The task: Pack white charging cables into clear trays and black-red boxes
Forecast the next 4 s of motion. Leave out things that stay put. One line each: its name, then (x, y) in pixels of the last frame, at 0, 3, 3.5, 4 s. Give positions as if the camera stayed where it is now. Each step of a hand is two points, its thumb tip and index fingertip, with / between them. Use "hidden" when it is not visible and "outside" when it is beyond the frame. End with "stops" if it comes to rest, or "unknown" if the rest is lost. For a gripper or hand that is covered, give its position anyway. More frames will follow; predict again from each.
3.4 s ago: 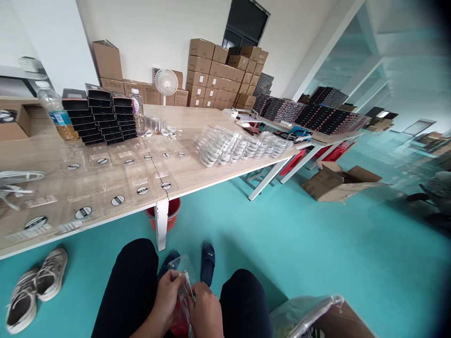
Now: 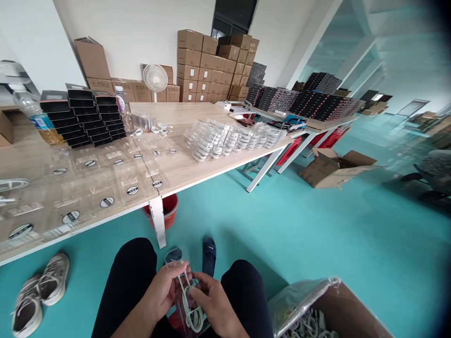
clear plastic tray: (188, 298) hidden hidden (236, 259)
coiled white charging cable: (191, 306) hidden hidden (238, 263)
black-red packaging box: (54, 97) (49, 85) outside (182, 258)
left hand: (189, 261)/(188, 261) (66, 98)/(65, 99) outside (175, 239)/(179, 228)

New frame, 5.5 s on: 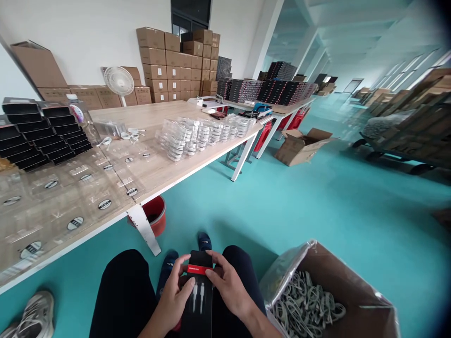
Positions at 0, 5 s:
left hand: (193, 275)/(191, 258) outside

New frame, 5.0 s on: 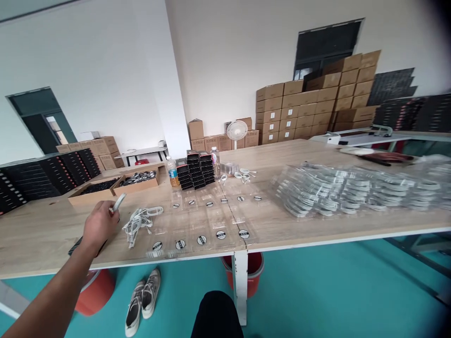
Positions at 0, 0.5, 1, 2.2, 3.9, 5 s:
coiled white charging cable: (117, 204) outside outside outside outside outside
clear plastic tray: (242, 225) (242, 225) (242, 225) (242, 225) (245, 230) outside
left hand: (115, 210)/(116, 206) outside outside outside (262, 260)/(277, 268) outside

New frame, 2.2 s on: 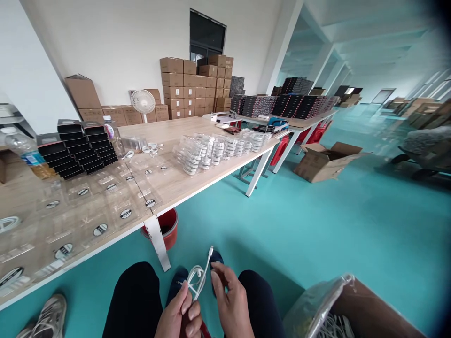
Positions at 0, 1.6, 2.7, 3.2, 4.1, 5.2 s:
coiled white charging cable: (197, 279) (225, 281) (225, 305) (198, 323) (189, 314) (193, 322)
clear plastic tray: (147, 194) (148, 194) (192, 304) (190, 307) (183, 313) (186, 311)
left hand: (185, 279)/(184, 311) (163, 211)/(175, 212) (189, 285)/(184, 284) (189, 288)/(186, 295) (182, 283)/(179, 292) (188, 280)/(185, 284)
right hand: (210, 273)/(207, 269) (224, 262)/(218, 267) (214, 286)/(218, 299) (188, 302)/(192, 318) (191, 307)/(188, 311) (198, 303)/(194, 307)

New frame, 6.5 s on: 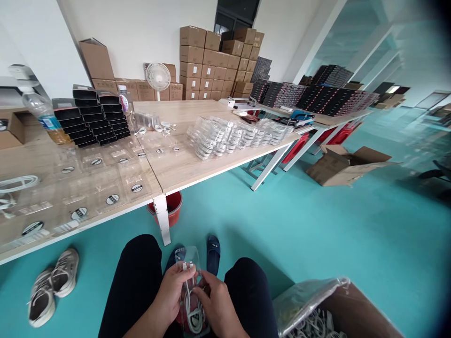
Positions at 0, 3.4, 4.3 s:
coiled white charging cable: (193, 305) (236, 264) (195, 305)
clear plastic tray: (192, 291) (235, 259) hidden
black-red packaging box: (66, 108) (189, 270) (197, 291)
left hand: (197, 264)/(191, 271) (188, 257)/(197, 251) (197, 268)/(201, 260)
right hand: (196, 287)/(192, 272) (255, 249)/(253, 241) (206, 269)/(203, 280)

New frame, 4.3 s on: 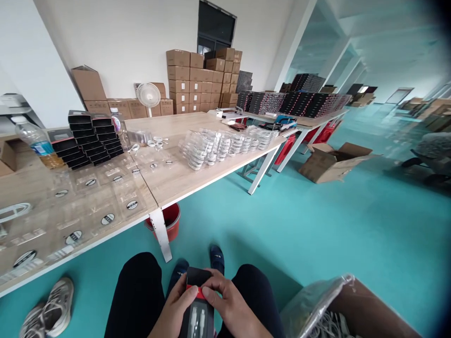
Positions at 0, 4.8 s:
right hand: (205, 281)/(204, 292) (220, 263)/(203, 258)

